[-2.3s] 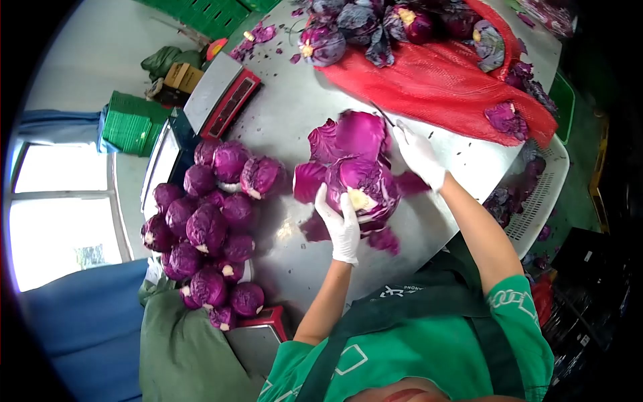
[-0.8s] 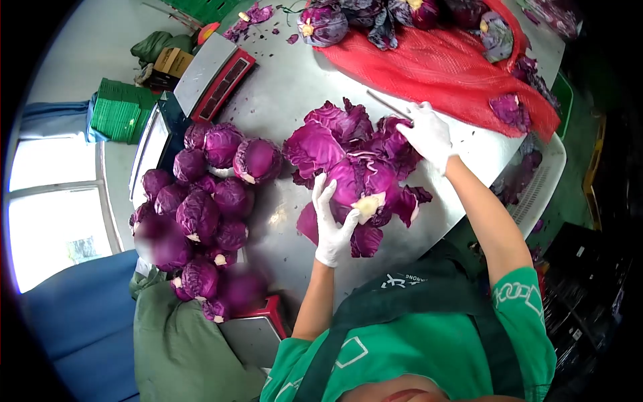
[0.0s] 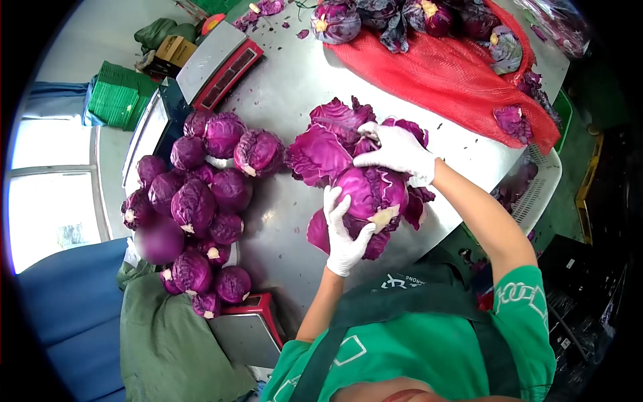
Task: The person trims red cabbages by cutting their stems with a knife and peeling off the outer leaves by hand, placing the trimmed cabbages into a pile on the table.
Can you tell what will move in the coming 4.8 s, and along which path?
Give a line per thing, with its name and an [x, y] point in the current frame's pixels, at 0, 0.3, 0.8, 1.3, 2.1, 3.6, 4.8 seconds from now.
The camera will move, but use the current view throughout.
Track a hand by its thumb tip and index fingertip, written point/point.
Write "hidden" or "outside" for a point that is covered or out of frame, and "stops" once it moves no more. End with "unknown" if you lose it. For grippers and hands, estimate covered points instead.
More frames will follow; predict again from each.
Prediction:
red cabbage: [370, 198] [376, 204] [352, 195] [419, 170] [414, 208] [402, 204] [407, 213]
small knife: hidden hidden [377, 158] [428, 132] [411, 155] [412, 140] [436, 106]
left hand: [376, 222]/[350, 196] [381, 234]/[358, 208] [334, 205]/[311, 182] [433, 186]/[409, 137] [426, 235]/[407, 189] [429, 237]/[426, 210] [413, 249]/[405, 227]
right hand: [354, 158]/[362, 134] [365, 149]/[374, 137] [376, 182]/[376, 169] [449, 166]/[432, 140] [422, 187]/[412, 163] [394, 161]/[402, 150] [445, 125]/[448, 121]

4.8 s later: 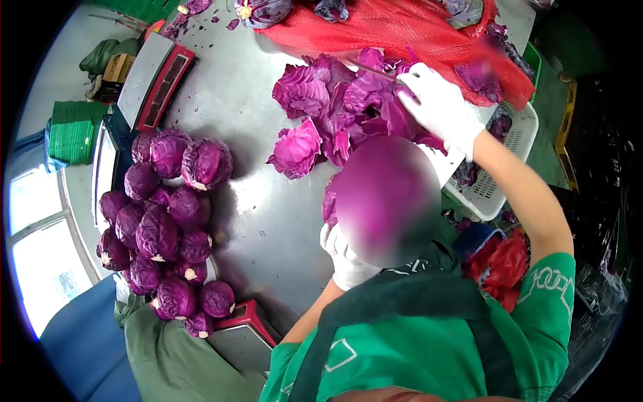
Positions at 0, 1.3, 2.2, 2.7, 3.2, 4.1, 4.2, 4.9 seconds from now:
red cabbage: [370, 201] [378, 169] [381, 150] [398, 137] [400, 132] [395, 146] [392, 144] [384, 149]
small knife: [384, 75] hidden hidden [406, 118] [397, 104] [377, 96] [368, 91] [379, 131]
left hand: [384, 238]/[370, 218] [378, 207]/[369, 179] [401, 173]/[332, 137] [417, 158]/[362, 105] [415, 152]/[362, 97] [402, 174]/[356, 107] [401, 174]/[352, 109] [402, 173]/[342, 124]
right hand: [398, 96]/[402, 91] [412, 167]/[407, 143] [445, 105]/[447, 92] [429, 140]/[427, 106] [420, 116]/[408, 89] [395, 133]/[384, 88] [385, 122]/[372, 89] [404, 134]/[386, 99]

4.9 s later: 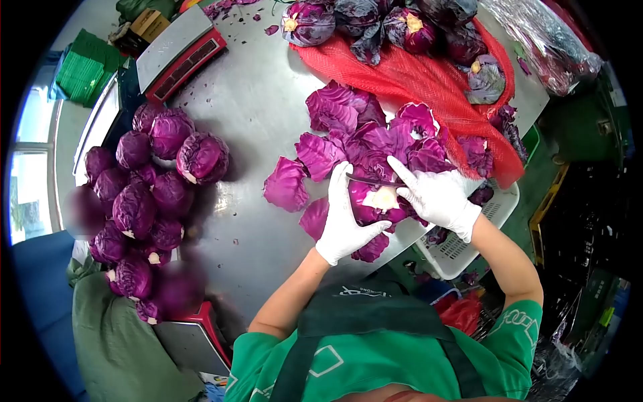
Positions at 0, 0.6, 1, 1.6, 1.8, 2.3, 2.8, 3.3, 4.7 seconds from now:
red cabbage: [377, 199] [389, 204] [380, 200] [385, 206] [384, 204] [383, 211] [389, 209] [364, 224] [359, 243]
small knife: [377, 182] [369, 124] [394, 139] [426, 161] [402, 164] [400, 216] [397, 193] [418, 142] [360, 206]
left hand: [386, 224]/[346, 166] [393, 242]/[376, 188] [381, 240]/[360, 175] [384, 241]/[361, 180] [356, 237]/[381, 175] [385, 235]/[368, 181] [395, 223]/[379, 180] [370, 255]/[337, 211] [353, 240]/[333, 213]
right hand: [398, 191]/[392, 156] [364, 135]/[379, 129] [415, 199]/[421, 173] [427, 183]/[431, 165] [407, 183]/[416, 158] [409, 236]/[427, 208] [404, 213]/[418, 189] [420, 157]/[419, 145] [360, 236]/[377, 182]

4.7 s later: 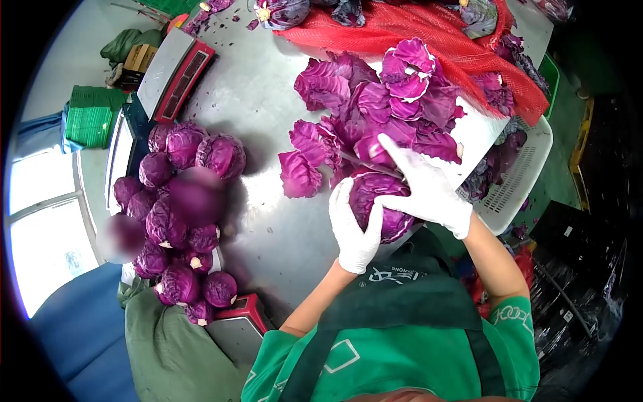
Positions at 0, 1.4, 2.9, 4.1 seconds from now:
red cabbage: [380, 206] [374, 210] [363, 198] [371, 173]
small knife: [372, 166] [404, 183] hidden [413, 194]
left hand: [375, 204]/[347, 179] [368, 215]/[350, 174] [332, 188]/[327, 176] [386, 194]/[344, 149]
right hand: [379, 198]/[384, 137] [399, 207]/[399, 177] [413, 174]/[425, 141] [431, 210]/[429, 201]

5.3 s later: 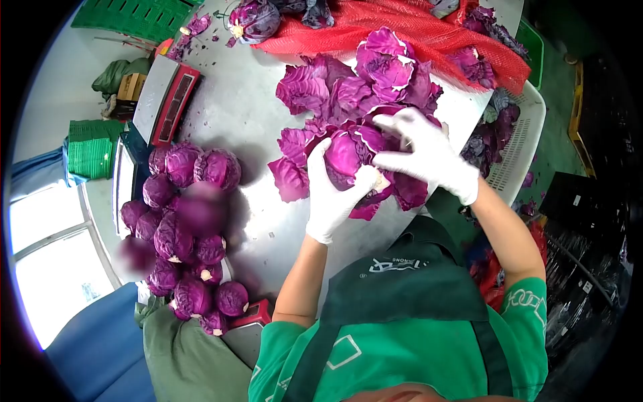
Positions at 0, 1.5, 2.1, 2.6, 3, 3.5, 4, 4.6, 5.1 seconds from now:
red cabbage: [355, 161] [346, 190] [322, 207] [316, 209] [322, 215] [320, 208] [318, 228] [326, 231] [316, 224]
small knife: hidden [376, 144] [312, 174] [306, 183] [301, 191] hidden hidden hidden hidden
left hand: [371, 177]/[328, 142] [361, 198]/[318, 155] [324, 219]/[291, 181] [320, 223]/[286, 186] [334, 224]/[299, 182] [326, 220]/[290, 185] [331, 253]/[288, 214] [341, 259]/[301, 221] [299, 237]/[299, 215]
right hand: [379, 161]/[380, 123] [381, 182]/[391, 139] [329, 202]/[321, 171] [341, 104]/[351, 93] [317, 210]/[314, 192] [342, 178]/[350, 143] [354, 155]/[358, 116] [348, 174]/[353, 170] [361, 157]/[366, 146]

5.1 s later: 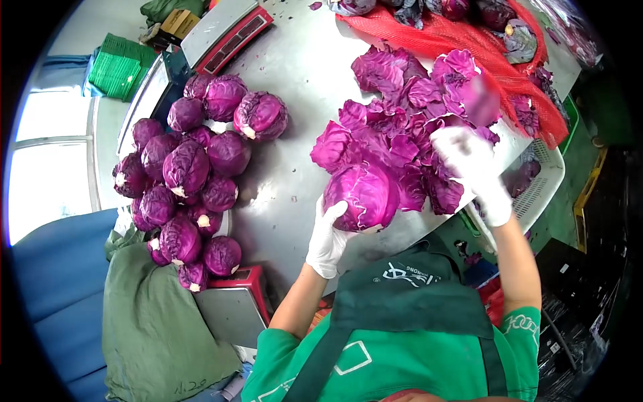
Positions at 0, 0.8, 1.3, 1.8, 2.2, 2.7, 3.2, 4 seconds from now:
red cabbage: [362, 197] [403, 149] [402, 147] [403, 164] [384, 156] [390, 157] [390, 155] [339, 165]
small knife: hidden [433, 128] [413, 143] [455, 113] [406, 155] [421, 140] [418, 136] [441, 110]
left hand: [346, 203]/[342, 184] [411, 175]/[376, 119] [415, 171]/[385, 118] [413, 186]/[380, 138] [400, 174]/[354, 135] [404, 171]/[357, 137] [392, 171]/[370, 120] [336, 183]/[311, 149]
right hand: [437, 144]/[439, 138] [435, 156]/[440, 129] [423, 167]/[436, 140] [458, 122]/[454, 112] [416, 179]/[435, 147] [428, 158]/[441, 133] [407, 164]/[417, 120] [433, 134]/[438, 124]

